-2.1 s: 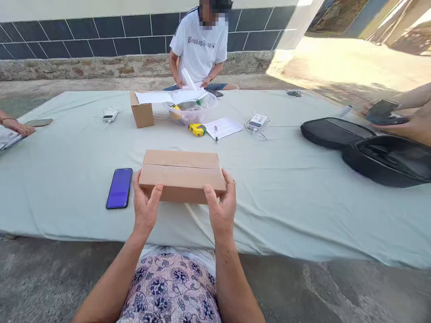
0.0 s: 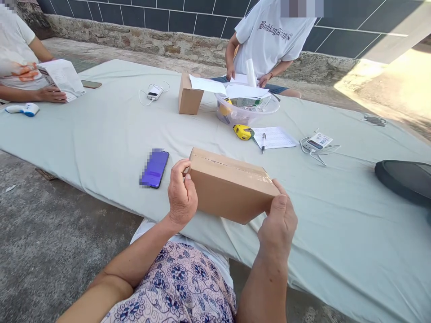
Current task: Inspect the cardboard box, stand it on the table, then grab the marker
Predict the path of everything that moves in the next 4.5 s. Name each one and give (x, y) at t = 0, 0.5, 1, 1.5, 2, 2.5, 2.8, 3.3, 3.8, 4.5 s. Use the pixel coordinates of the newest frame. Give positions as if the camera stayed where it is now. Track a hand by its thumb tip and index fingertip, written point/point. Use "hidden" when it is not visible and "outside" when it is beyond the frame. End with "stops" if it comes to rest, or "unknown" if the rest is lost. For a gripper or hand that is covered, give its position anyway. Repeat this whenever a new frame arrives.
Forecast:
cardboard box with black scribbles: (229, 185) (230, 188) (230, 185) (235, 183) (230, 182) (225, 189) (226, 189) (229, 192) (232, 197) (235, 196)
left hand: (185, 175)/(190, 162) (187, 168)/(189, 163) (193, 173)/(192, 159) (196, 170)/(189, 157) (211, 180)/(186, 152) (221, 186)/(195, 156) (206, 176)/(190, 156) (194, 169)/(185, 161) (194, 166)/(187, 163) (205, 179)/(201, 159)
right hand: (284, 191)/(272, 179) (280, 191)/(269, 181) (264, 197)/(269, 183) (302, 201)/(295, 190) (252, 199)/(278, 180) (233, 193)/(268, 175) (250, 192)/(267, 179) (286, 200)/(284, 185) (283, 203)/(278, 187) (285, 194)/(264, 191)

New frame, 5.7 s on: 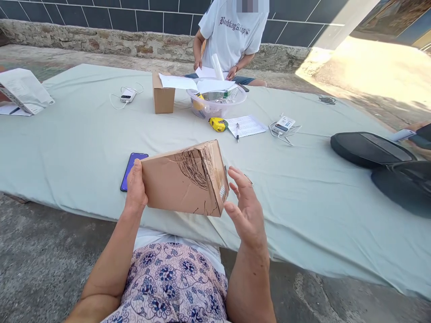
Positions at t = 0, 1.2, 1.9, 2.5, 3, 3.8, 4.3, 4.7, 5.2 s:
cardboard box with black scribbles: (184, 179) (215, 189) (208, 192) (203, 192) (203, 192) (200, 192) (200, 182) stops
left hand: (136, 158)/(147, 166) (187, 199)/(188, 166) (195, 179)/(186, 149) (187, 176)/(178, 151) (193, 189)/(179, 151) (189, 187)/(181, 158) (187, 179)/(178, 160) (175, 170)/(170, 161) (127, 169)/(115, 168)
right hand: (222, 199)/(225, 172) (274, 196)/(252, 175) (261, 189)/(237, 169) (249, 180)/(232, 162) (252, 179)/(235, 160) (222, 183)/(230, 161) (221, 182)/(231, 164) (219, 181)/(226, 168) (217, 183)/(232, 169)

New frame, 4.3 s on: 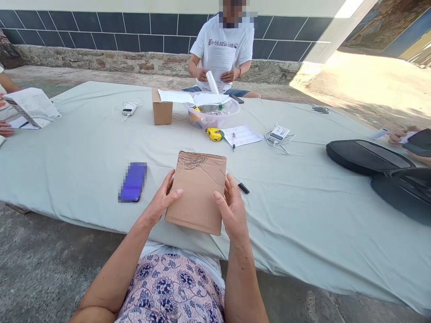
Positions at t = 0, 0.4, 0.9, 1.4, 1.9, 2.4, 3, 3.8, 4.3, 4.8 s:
cardboard box with black scribbles: (197, 191) (196, 192) (196, 191) (201, 180) (204, 159) stops
smartphone with purple screen: (133, 181) (133, 181) (133, 181) (133, 181) (133, 181) (133, 181) (147, 182) (187, 172) (158, 170) hidden
black marker: hidden (223, 188) (223, 188) (223, 188) (223, 188) (223, 188) (223, 188) (223, 188) (222, 190) (238, 188)
left hand: (182, 188)/(175, 169) (171, 179)/(168, 171) (126, 178)/(115, 177) (179, 186)/(181, 185) (181, 182)/(179, 169) (122, 181)/(122, 182) (136, 180)/(138, 181) (162, 171)/(161, 172) (141, 174)/(136, 173) unknown
right hand: (215, 191)/(226, 173) (214, 190)/(222, 177) (213, 192)/(228, 178) (207, 192)/(231, 174) (206, 184)/(225, 166) (232, 187)/(243, 178) (230, 189)/(238, 180) (192, 218)/(192, 192) (225, 188)/(219, 184) (239, 186)/(233, 180)

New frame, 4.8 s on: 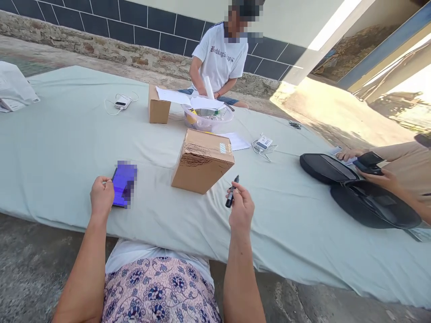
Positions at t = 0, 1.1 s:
black marker: (232, 191) (221, 190)
right hand: (234, 190)/(227, 183) (212, 184)/(211, 180)

